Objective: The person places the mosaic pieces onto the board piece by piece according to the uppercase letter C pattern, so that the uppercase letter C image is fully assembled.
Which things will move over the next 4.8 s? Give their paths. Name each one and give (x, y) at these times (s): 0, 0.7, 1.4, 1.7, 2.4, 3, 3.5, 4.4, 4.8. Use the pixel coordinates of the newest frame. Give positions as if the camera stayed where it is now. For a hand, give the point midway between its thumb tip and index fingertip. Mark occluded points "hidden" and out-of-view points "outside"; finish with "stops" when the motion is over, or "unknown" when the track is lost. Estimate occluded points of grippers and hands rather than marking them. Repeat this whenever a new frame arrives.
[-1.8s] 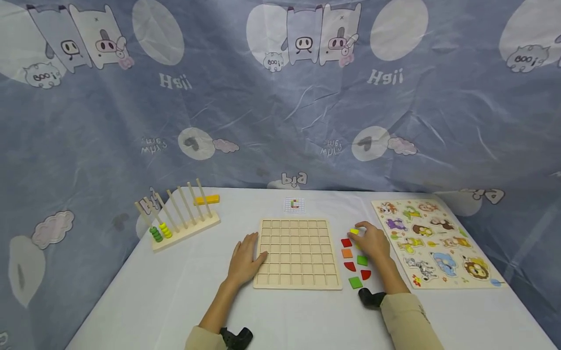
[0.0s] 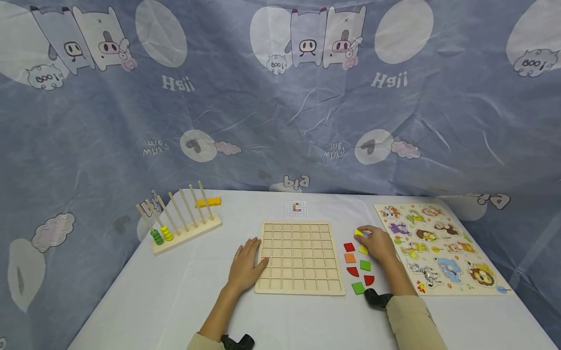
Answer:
yellow quarter-circle tile: (359, 232) (332, 224) (308, 228) (306, 232) stops
right hand: (364, 233) (335, 223) (311, 228) (310, 232) (310, 235) (311, 235) (332, 230) (358, 247) (359, 248)

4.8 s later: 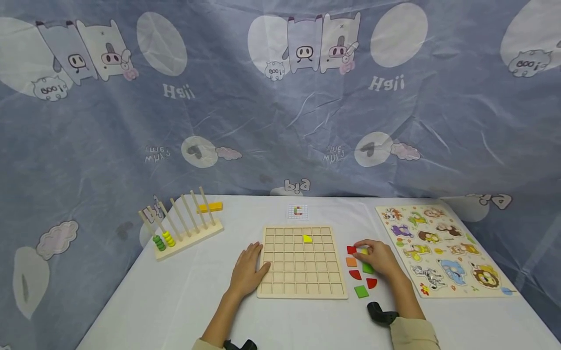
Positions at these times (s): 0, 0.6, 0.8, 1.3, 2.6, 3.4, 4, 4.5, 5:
red square tile: (352, 250) (348, 239) (338, 237) (310, 231) (297, 239) stops
right hand: (361, 251) (357, 241) (346, 239) (318, 233) (306, 238) (348, 238) (374, 251) stops

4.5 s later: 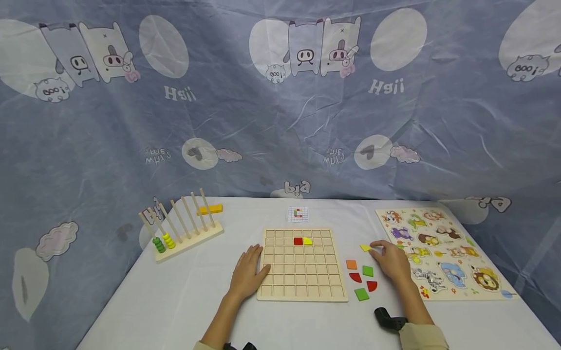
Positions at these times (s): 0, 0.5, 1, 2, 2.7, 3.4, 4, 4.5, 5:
yellow quarter-circle tile: (366, 248) (365, 247) (365, 246) (361, 243) (314, 231) (288, 238) stops
right hand: (378, 249) (376, 250) (376, 250) (370, 243) (322, 232) (297, 238) (296, 240) (298, 238) (327, 233)

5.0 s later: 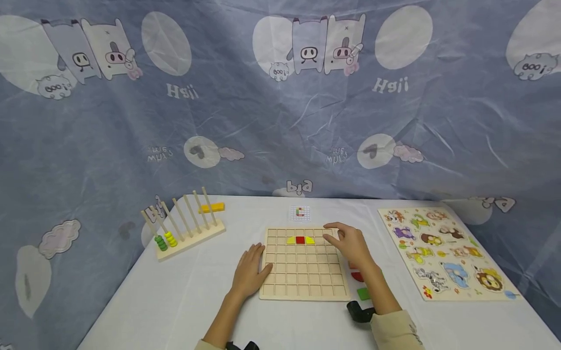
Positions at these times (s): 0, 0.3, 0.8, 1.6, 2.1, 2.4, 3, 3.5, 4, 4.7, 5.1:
green square tile: (370, 270) (370, 270) (370, 270) (370, 268) (371, 268) (370, 261) (335, 250) (307, 248) (295, 247) stops
right hand: (330, 232) (351, 241) (379, 261) (380, 268) (381, 269) (379, 263) (346, 253) (315, 250) (303, 247) stops

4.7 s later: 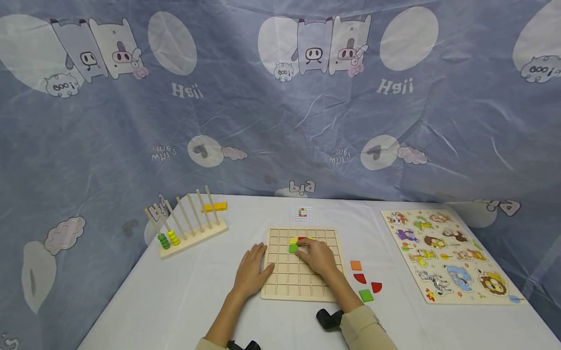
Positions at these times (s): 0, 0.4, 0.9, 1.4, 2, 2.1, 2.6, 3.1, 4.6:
green square tile: (366, 295) (366, 295) (366, 295) (366, 295) (366, 295) (366, 296) (365, 292) (356, 283) (293, 257)
right hand: (302, 248) (303, 249) (328, 252) (367, 275) (374, 293) (374, 295) (373, 294) (365, 284) (301, 258)

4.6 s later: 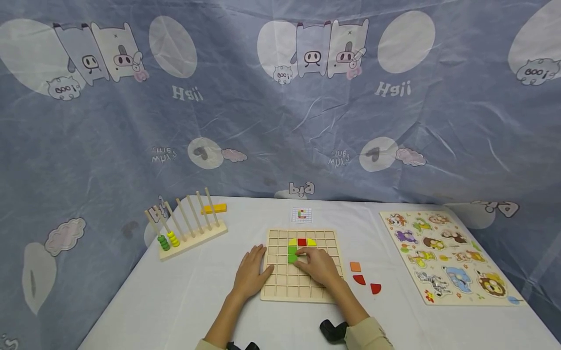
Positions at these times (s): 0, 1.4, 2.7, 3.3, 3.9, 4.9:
red quarter-circle tile: (359, 279) hidden (358, 277) (319, 271) (296, 270) hidden
right hand: (301, 259) (353, 267) (365, 279) (328, 274) (304, 273) unknown

